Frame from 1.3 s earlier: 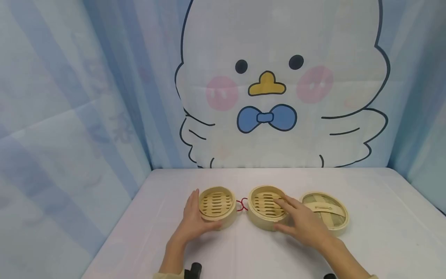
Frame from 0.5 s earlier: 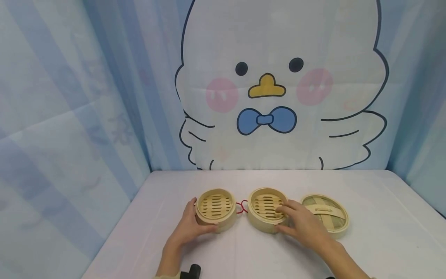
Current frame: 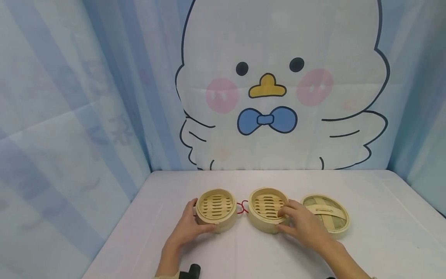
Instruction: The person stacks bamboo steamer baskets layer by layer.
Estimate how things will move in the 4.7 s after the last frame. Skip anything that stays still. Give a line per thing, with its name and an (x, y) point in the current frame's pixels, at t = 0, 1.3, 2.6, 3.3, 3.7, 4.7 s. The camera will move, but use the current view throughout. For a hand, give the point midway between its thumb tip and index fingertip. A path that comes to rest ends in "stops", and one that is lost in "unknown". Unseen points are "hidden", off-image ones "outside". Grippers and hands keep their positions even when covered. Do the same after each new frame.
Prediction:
round bamboo steamer basket with red handles: (268, 209) (268, 206) (258, 189) (244, 187) (236, 188) (224, 190)
right hand: (276, 222) (278, 216) (268, 201) (254, 199) (247, 200) (235, 203)

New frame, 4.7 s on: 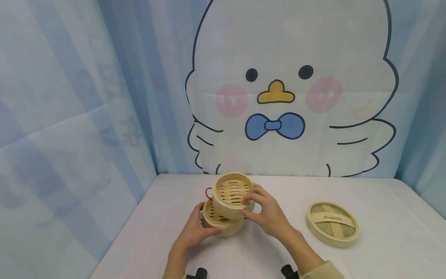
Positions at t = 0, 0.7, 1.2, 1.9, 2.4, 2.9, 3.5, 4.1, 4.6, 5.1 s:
round bamboo steamer basket with red handles: (233, 195) (227, 197) (222, 201) stops
left hand: (215, 214) (216, 214) (215, 214) (216, 213) (215, 213) (215, 213) (216, 213) (213, 210) (207, 208) (208, 203)
right hand: (244, 208) (237, 209) (231, 211) (229, 214) (227, 214) (227, 214) (226, 211) (226, 206) (228, 204) (236, 201)

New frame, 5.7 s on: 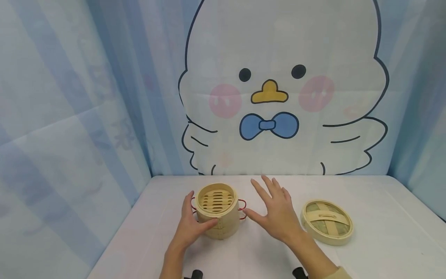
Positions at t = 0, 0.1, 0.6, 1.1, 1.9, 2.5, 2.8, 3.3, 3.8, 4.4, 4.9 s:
right hand: (249, 194) (252, 194) (273, 190) (287, 189) (312, 197) (324, 202) (324, 205) (324, 209) (322, 214) stops

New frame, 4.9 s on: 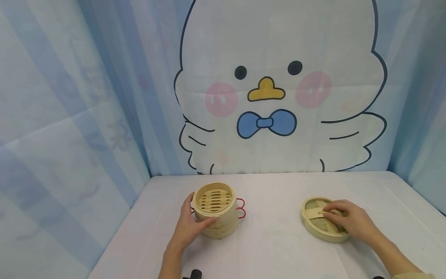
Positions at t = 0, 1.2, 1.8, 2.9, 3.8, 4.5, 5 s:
woven bamboo steamer lid: (325, 217) (325, 216) (321, 213) (300, 209) (288, 199) (275, 192) (263, 189)
right hand: (323, 212) (323, 213) (321, 208) (301, 203) (292, 194) (282, 188) (272, 185)

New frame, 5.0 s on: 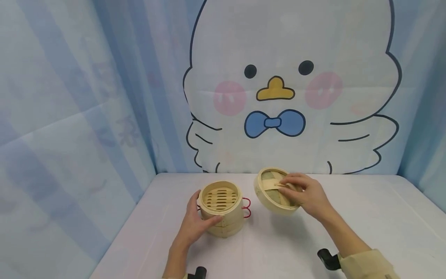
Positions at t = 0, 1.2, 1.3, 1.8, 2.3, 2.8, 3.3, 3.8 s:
woven bamboo steamer lid: (277, 190) (249, 185) (246, 185) (234, 186) (224, 187) (219, 190) stops
right hand: (280, 186) (252, 181) (249, 181) (236, 182) (226, 183) (220, 186) stops

